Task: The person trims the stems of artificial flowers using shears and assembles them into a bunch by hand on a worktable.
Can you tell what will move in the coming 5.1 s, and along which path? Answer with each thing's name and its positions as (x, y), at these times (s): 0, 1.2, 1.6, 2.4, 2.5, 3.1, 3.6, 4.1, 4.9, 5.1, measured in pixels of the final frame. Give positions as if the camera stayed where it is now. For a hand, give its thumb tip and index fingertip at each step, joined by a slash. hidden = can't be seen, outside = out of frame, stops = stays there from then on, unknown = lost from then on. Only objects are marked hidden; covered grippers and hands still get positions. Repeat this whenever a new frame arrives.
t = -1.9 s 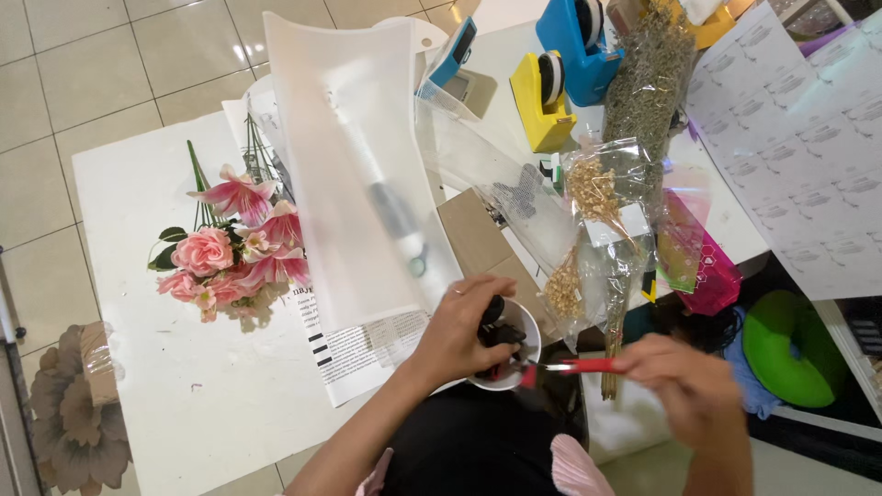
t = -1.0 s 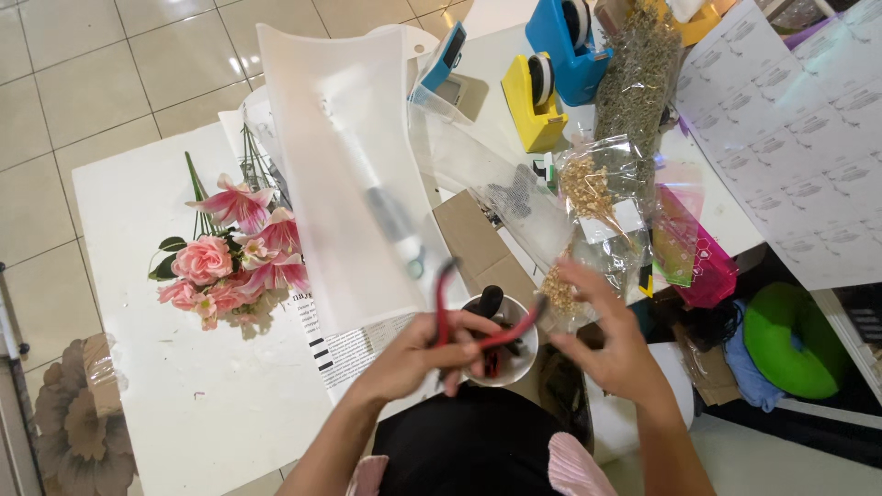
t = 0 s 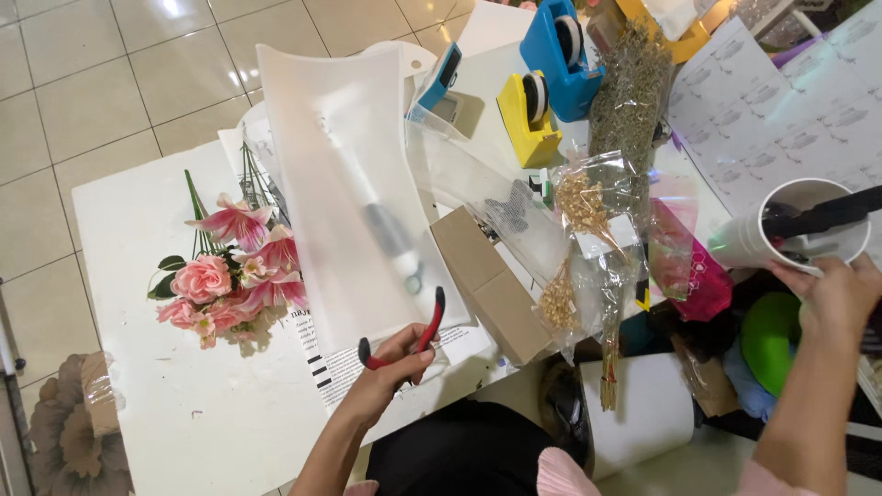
red-handled pliers: (407, 351) (476, 354) (489, 351) (486, 319) (485, 300) (440, 259) (444, 265) (556, 317) (579, 326) (560, 338)
stack of white cups holding tools: (788, 230) (773, 206) stops
frosted wrapping sheet: (353, 196) (353, 196) (353, 196) (374, 221) (386, 229) (402, 251) (379, 243) stops
pink artificial lily: (234, 222) (234, 222) (234, 222) (234, 222) (234, 222) (234, 222) (232, 218) (233, 193) (415, 363) (406, 374)
pink artificial lily: (278, 249) (278, 249) (278, 249) (278, 249) (278, 249) (278, 249) (284, 244) (271, 275) (403, 296) (400, 298)
pink artificial lily: (277, 289) (277, 289) (277, 289) (277, 289) (277, 289) (277, 289) (293, 290) (251, 298) (367, 384) (362, 393)
left hand: (436, 355)/(438, 347) (498, 365)/(495, 376) (478, 331)/(496, 371) (407, 328)/(405, 273) (433, 341)/(440, 282) (303, 309)/(288, 298) (272, 253)/(262, 234) (210, 222)/(218, 215) (391, 365)/(413, 339) (396, 346)/(430, 329)
right hand: (813, 265)/(826, 238) (518, 357)/(476, 346) (476, 349)/(473, 349) (460, 340)/(465, 329) (448, 323)/(455, 314) (421, 278)/(422, 268) (430, 279)/(436, 281) (535, 318)/(525, 310) (560, 338)/(555, 309) (547, 361)/(538, 329)

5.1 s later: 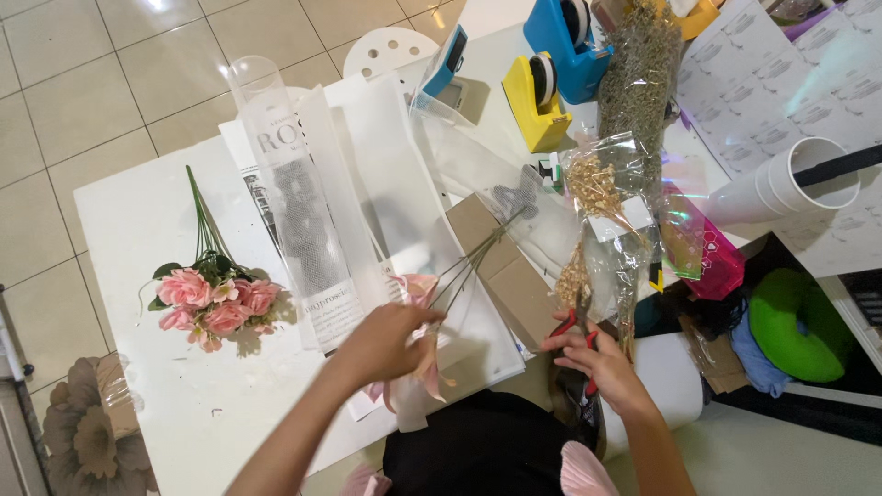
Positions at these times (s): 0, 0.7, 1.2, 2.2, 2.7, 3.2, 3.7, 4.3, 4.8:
red-handled pliers: (577, 322) (528, 341) (519, 317) (526, 309) (511, 306) (513, 306) (562, 294) (556, 311) (545, 334)
pink artificial lily: (425, 365) (443, 394) (423, 431) (416, 409) (413, 405) (383, 339) (343, 342) (363, 328) (355, 366)
pink artificial lily: (416, 289) (410, 283) (415, 288) (431, 280) (424, 302) (439, 273) (448, 276) (448, 276) (434, 258)
pink artificial lily: (382, 386) (359, 356) (356, 333) (366, 320) (371, 365) (362, 318) (345, 319) (371, 279) (375, 303)
left hand: (414, 338)/(446, 319) (468, 303)/(469, 303) (476, 339)/(481, 330) (483, 331)/(496, 324) (494, 316)/(497, 307) (489, 298)/(493, 310) (472, 311)/(472, 312) (485, 305)/(483, 300) (483, 297)/(479, 299)
right hand: (565, 346)/(554, 315) (538, 375)/(516, 337) (536, 349)/(509, 316) (523, 328)/(520, 327) (503, 333)/(517, 328) (501, 340)/(512, 335) (542, 304)/(541, 301) (539, 320)/(536, 314) (541, 345)/(534, 351)

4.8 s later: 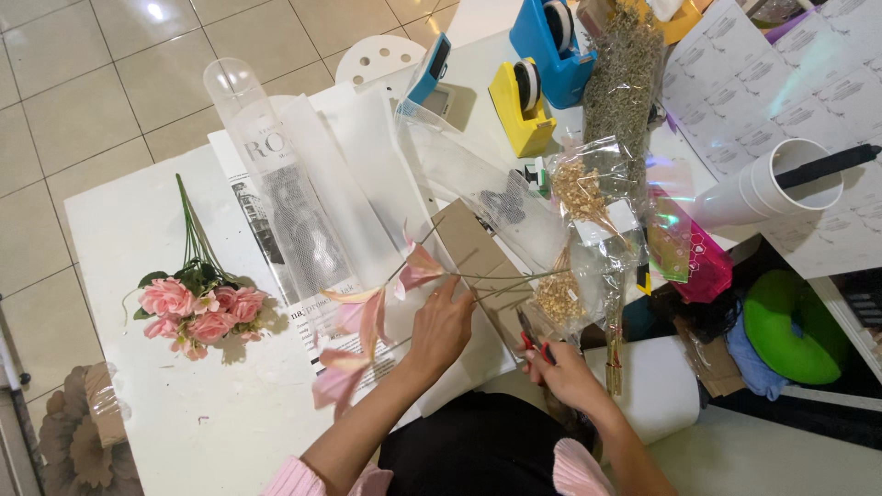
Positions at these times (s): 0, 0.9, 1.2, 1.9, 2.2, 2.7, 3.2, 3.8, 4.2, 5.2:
red-handled pliers: (532, 340) (506, 330) (519, 337) (509, 328) (516, 314) (528, 310) (531, 309) (531, 305) (519, 291) (558, 303)
pink artificial lily: (340, 375) (341, 378) (362, 363) (365, 349) (362, 364) (367, 370) (369, 387) (357, 378) (387, 357) (362, 396)
pink artificial lily: (419, 266) (413, 273) (406, 297) (405, 301) (406, 303) (408, 310) (411, 312) (408, 296) (406, 313) (387, 260)
pink artificial lily: (361, 311) (365, 321) (377, 323) (367, 327) (368, 336) (378, 344) (383, 358) (380, 333) (392, 333) (365, 309)
left hand: (468, 304)/(465, 307) (466, 307)/(465, 305) (446, 307)/(458, 297) (466, 295)/(466, 296) (474, 303)/(467, 296) (484, 310)/(472, 294) (475, 316)/(473, 313) (474, 299)/(470, 305) (486, 297)/(489, 301) (450, 339)/(461, 328)
right hand: (528, 352)/(521, 358) (511, 351)/(502, 344) (517, 364)/(513, 360) (514, 360)/(496, 325) (520, 347)/(503, 314) (525, 334)/(520, 309) (529, 326)/(518, 317) (503, 330)/(509, 322) (516, 312)/(517, 310) (547, 311)/(544, 295)

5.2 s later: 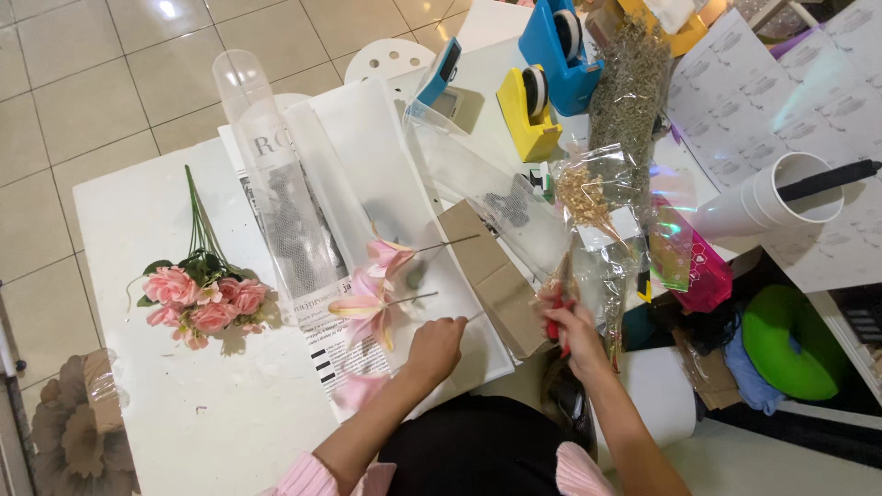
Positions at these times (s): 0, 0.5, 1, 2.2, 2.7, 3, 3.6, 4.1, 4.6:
red-handled pliers: (560, 306) (547, 370) (720, 259) (666, 247) stops
pink artificial lily: (361, 391) (346, 314) (749, 71) (689, 137) stops
pink artificial lily: (390, 256) (390, 256) (390, 256) (390, 260) (491, 301) (496, 331) (469, 354) (539, 202) (548, 164)
pink artificial lily: (365, 304) (365, 304) (365, 304) (367, 308) (415, 311) (391, 300) (425, 257) (394, 246) (392, 262)
left hand: (450, 339)/(461, 329) (455, 366)/(464, 371) (470, 366)/(472, 350) (406, 311)/(413, 310) (437, 330)/(441, 325) (440, 315)/(442, 314) (444, 282)/(440, 286) (433, 284)/(426, 274) (359, 281)/(344, 275)
right hand: (548, 315)/(545, 299) (530, 384)/(537, 388) (697, 262)/(702, 247) (445, 253)/(439, 244) (476, 272)/(477, 271) (483, 288)/(485, 289) (480, 302)/(484, 307) (518, 263)/(513, 258) (497, 281)/(499, 261)

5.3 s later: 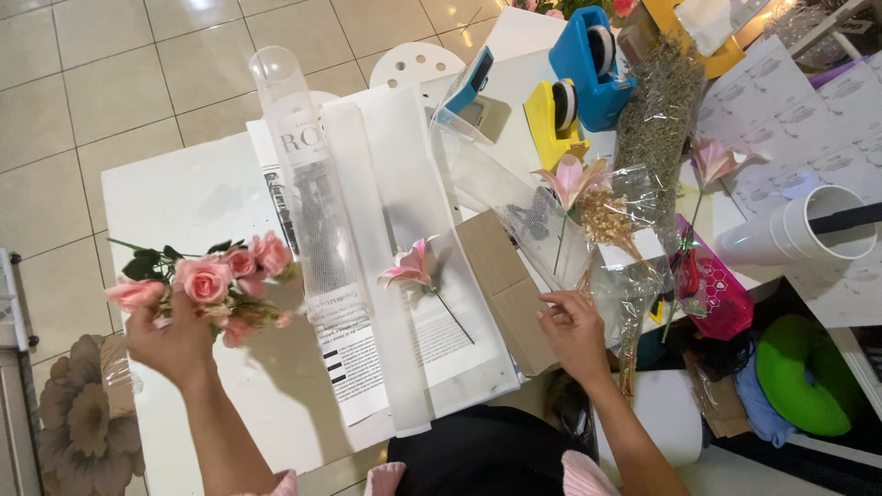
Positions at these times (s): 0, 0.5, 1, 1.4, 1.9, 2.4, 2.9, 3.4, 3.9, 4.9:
red-handled pliers: (686, 271) (686, 271) (686, 271) (686, 271) (681, 255) (717, 244) (565, 285) (531, 266) (547, 281) (493, 316)
bunch of pink artificial roses: (207, 278) (452, 310) (529, 323) (580, 332) (477, 219) (464, 219) (470, 206) (439, 205) (427, 210) (487, 194)
left hand: (187, 292)/(179, 287) (451, 365)/(442, 356) (480, 365)/(467, 364) (485, 349)/(473, 387) (434, 323)/(410, 353) (437, 310)/(414, 341) (474, 302)/(456, 329) (453, 297)/(451, 326) (458, 291)/(460, 304) (474, 314)/(493, 284)
right hand: (540, 314)/(538, 300) (484, 295)/(468, 305) (538, 296)/(539, 287) (555, 334)/(541, 320) (671, 261)/(678, 256) (702, 256)/(704, 261) (540, 295)/(555, 284) (492, 284)/(512, 270) (498, 307)/(529, 307) (511, 340)/(504, 327)

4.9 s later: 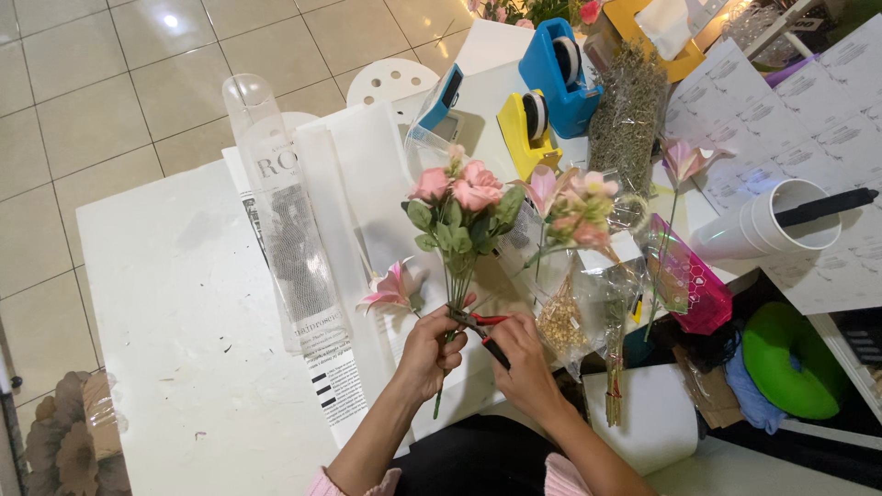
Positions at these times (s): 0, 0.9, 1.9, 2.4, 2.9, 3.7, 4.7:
red-handled pliers: (478, 328) (495, 332) (505, 335) (504, 340) (499, 347) (492, 359) (510, 340)
bunch of pink artificial roses: (463, 209) (467, 236) (472, 233) (512, 199) (548, 227) (517, 217) (520, 220)
left hand: (458, 328)/(475, 297) (477, 329)/(487, 312) (486, 331)/(484, 312) (489, 323)/(492, 311) (482, 331)/(481, 343) (473, 336)/(474, 350) (493, 329)/(485, 351)
right hand: (497, 352)/(489, 339) (494, 334)/(500, 337) (501, 340)/(509, 339) (483, 374)/(496, 367) (476, 370)/(495, 368) (471, 375)/(490, 374) (496, 349)/(489, 338)

